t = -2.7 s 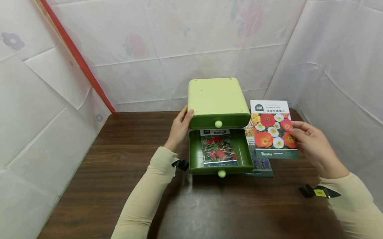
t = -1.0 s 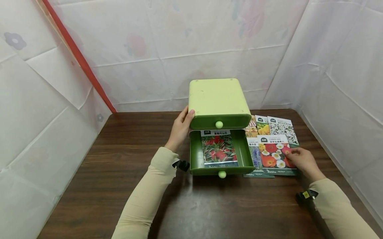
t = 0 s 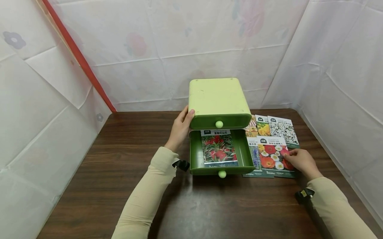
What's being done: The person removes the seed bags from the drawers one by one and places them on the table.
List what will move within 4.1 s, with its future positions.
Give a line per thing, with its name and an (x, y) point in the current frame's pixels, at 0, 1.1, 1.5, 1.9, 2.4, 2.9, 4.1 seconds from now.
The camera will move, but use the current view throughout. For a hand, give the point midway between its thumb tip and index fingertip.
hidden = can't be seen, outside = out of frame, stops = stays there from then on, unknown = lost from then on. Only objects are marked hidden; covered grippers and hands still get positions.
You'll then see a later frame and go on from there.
right hand: (284, 157) (288, 141) (276, 125) (248, 126) (222, 140) (216, 143) (214, 145)

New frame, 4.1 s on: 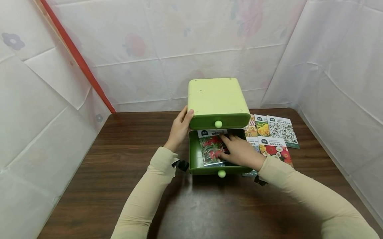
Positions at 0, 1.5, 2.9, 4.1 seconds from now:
seed packet with red flowers and green leaves: (214, 148) (208, 148) (210, 148) (236, 157)
right hand: (214, 145) (215, 138) (218, 139) (243, 144)

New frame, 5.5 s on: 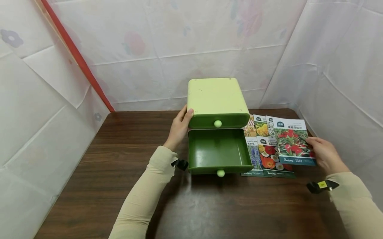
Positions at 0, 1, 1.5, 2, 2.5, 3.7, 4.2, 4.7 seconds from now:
seed packet with red flowers and green leaves: (293, 141) (295, 155) stops
right hand: (300, 138) (305, 154) (303, 157) (301, 150) (280, 130) (227, 165) (220, 179) (217, 177)

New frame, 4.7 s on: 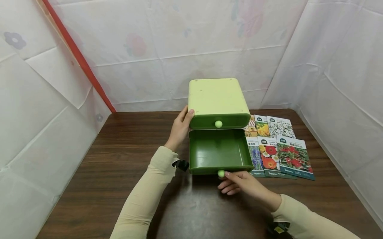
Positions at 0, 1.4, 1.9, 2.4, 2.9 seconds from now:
green plastic drawer with round knob: (221, 156) (220, 150) (219, 145) (219, 142) (217, 139)
right hand: (218, 177) (214, 164) (213, 154) (211, 147) (210, 141)

